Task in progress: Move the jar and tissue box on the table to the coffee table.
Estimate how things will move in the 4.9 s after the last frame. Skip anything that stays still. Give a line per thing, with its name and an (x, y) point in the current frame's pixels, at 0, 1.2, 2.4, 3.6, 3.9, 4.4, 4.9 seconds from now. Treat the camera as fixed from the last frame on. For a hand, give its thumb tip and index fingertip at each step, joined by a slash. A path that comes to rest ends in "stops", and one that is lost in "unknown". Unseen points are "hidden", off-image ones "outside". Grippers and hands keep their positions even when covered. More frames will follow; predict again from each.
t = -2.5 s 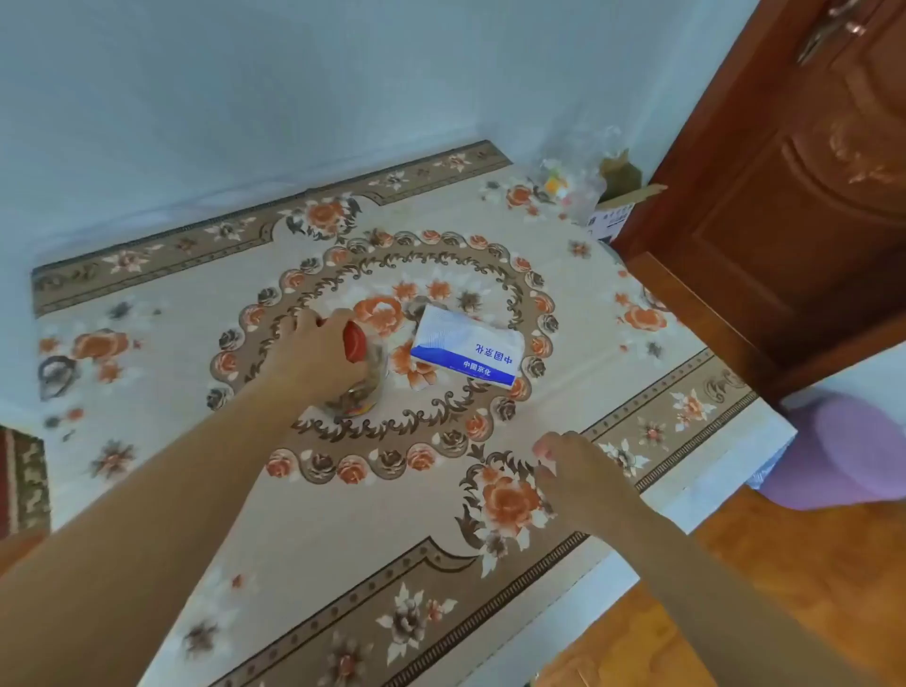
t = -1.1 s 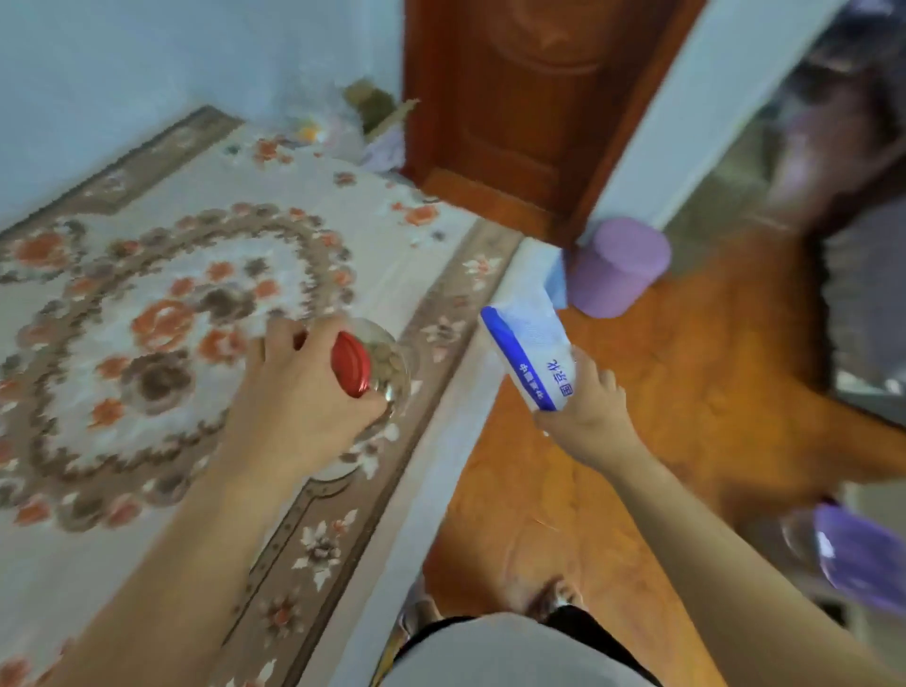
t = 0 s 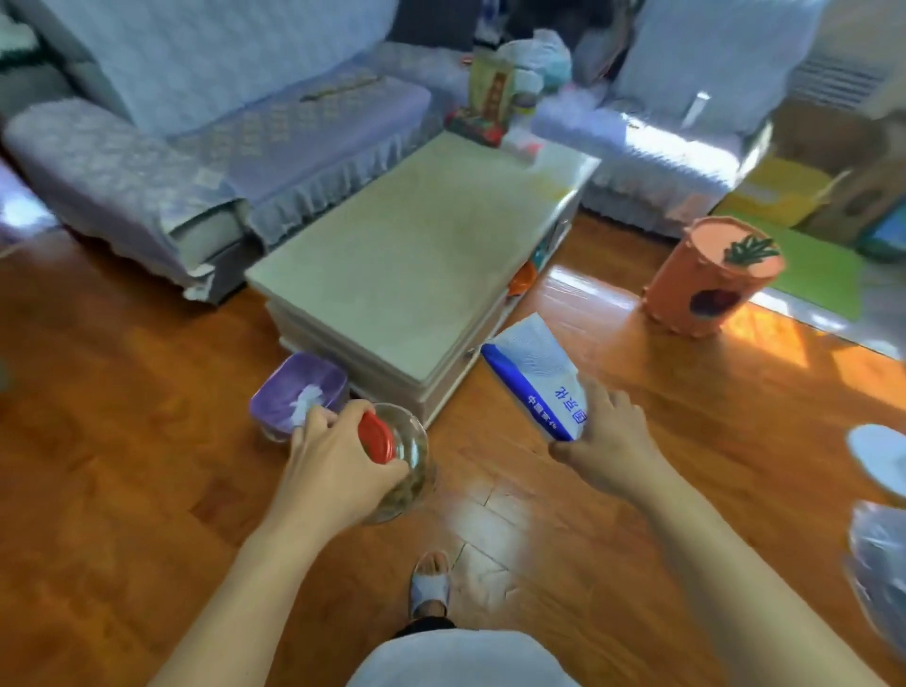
glass jar with red lid: (389, 458) (583, 135) (577, 109) (586, 81) (591, 80) (577, 100) (565, 112)
blue and white tissue pack: (537, 377) (630, 110) (565, 120) (581, 137) stops
left hand: (407, 454)/(374, 396) (578, 150)/(558, 136) (582, 127)/(563, 122) (587, 95)/(570, 95) (596, 86)/(577, 89) (568, 105)/(555, 105) (570, 124)/(554, 126)
right hand: (548, 443)/(582, 373) (636, 144)/(642, 121) (573, 139)/(572, 127) (594, 114)/(578, 98) (599, 108)/(587, 93) (577, 124)/(572, 108) (565, 136)/(564, 118)

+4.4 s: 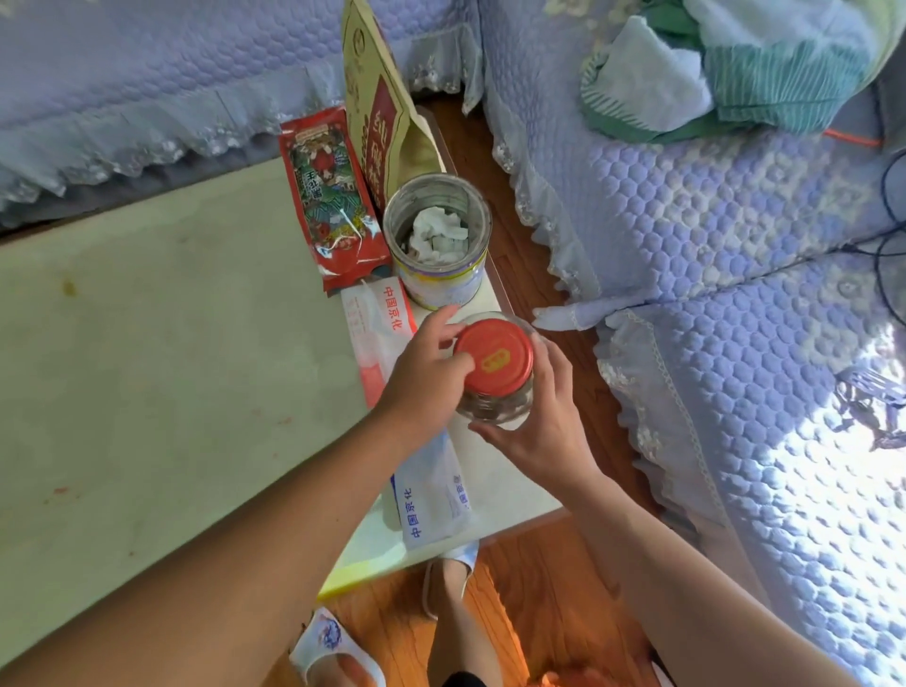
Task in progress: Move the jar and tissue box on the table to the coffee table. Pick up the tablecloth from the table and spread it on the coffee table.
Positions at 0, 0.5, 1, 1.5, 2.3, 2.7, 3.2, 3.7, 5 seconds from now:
glass jar with red lid: (495, 371) (472, 353) (474, 361) hidden hidden hidden hidden hidden hidden
left hand: (465, 359)/(457, 307) (445, 412)/(439, 353) (224, 519)/(240, 487) unknown
right hand: (470, 424)/(531, 335) (458, 397)/(519, 326) (480, 481)/(485, 451) outside unknown

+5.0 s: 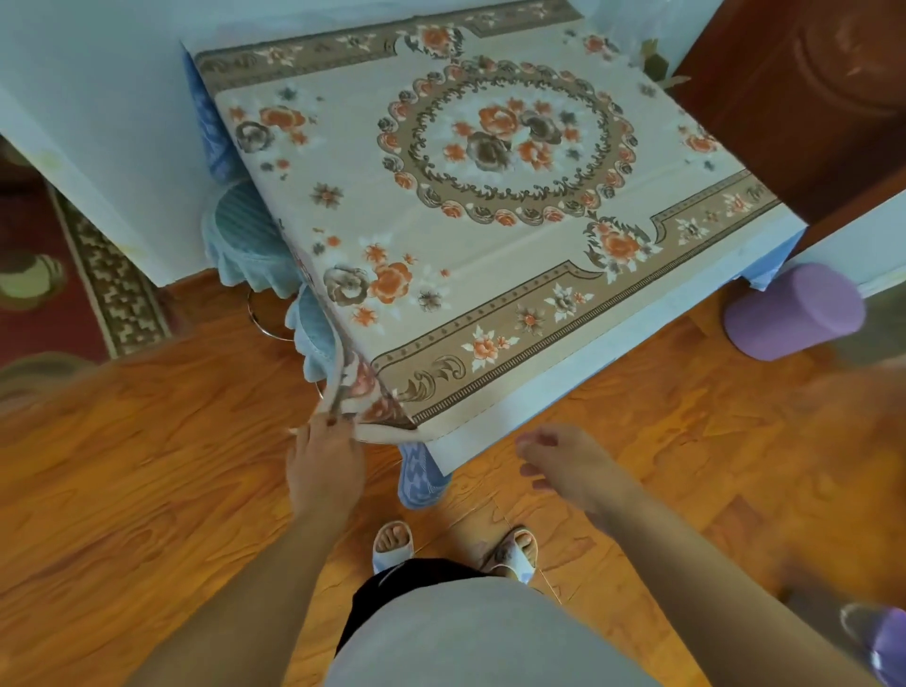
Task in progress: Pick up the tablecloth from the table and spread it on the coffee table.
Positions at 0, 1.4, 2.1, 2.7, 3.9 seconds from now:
floral tablecloth with white underside: (488, 177) (508, 168) (570, 202) (634, 212) (646, 250)
left hand: (346, 446)/(345, 429) (499, 428)/(453, 346) (400, 462)/(416, 424) (632, 399)/(582, 354) (458, 418)/(469, 382)
right hand: (521, 441)/(514, 446) (519, 383)/(492, 385) (685, 325)/(661, 329) (622, 343)/(599, 336) (899, 302)/(846, 312)

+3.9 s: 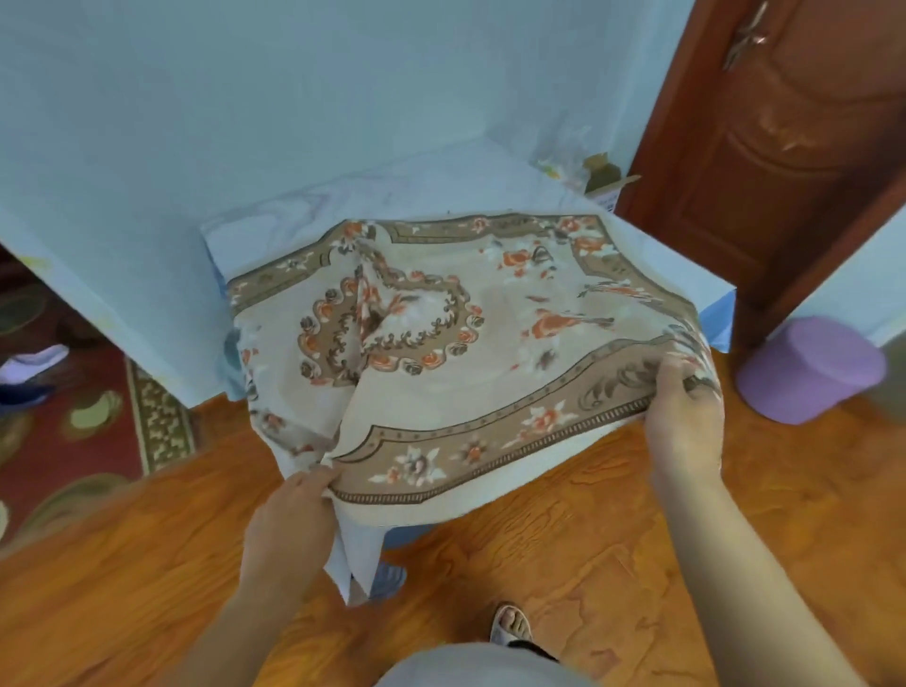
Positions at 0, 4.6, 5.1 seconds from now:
floral tablecloth with white underside: (453, 340) hidden outside

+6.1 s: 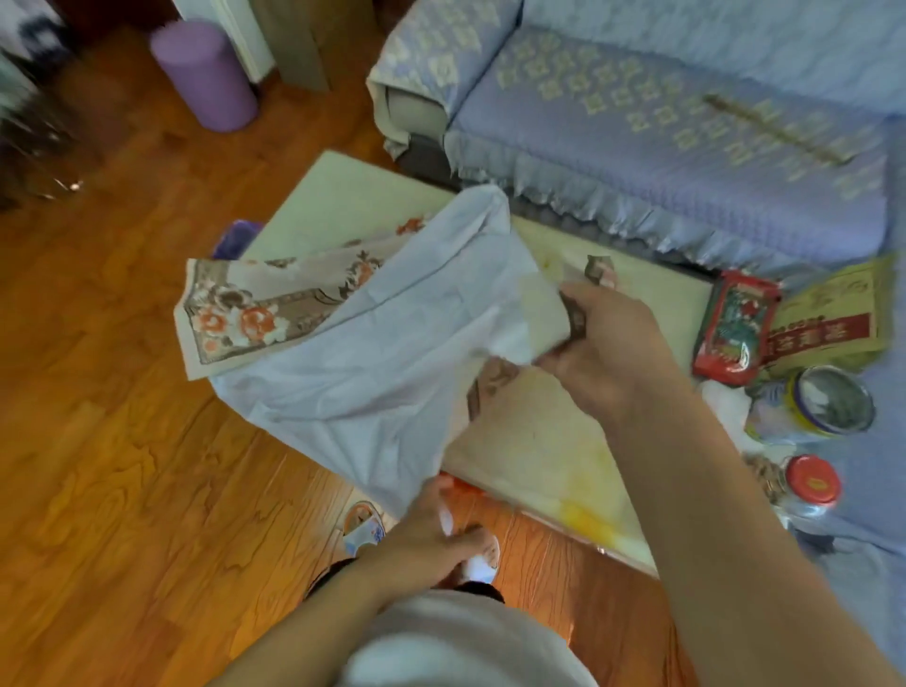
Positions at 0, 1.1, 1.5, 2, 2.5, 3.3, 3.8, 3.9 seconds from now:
floral tablecloth with white underside: (389, 340) (364, 280) (395, 346) (385, 331) outside outside (223, 110) (268, 249)
left hand: (490, 533)/(462, 486) (116, 288)/(109, 284) (248, 385)/(221, 379) (48, 250)/(32, 262) unknown
right hand: (548, 290)/(536, 279) (678, 43)/(634, 43) (472, 299)/(456, 285) (601, 202)/(591, 203) unknown

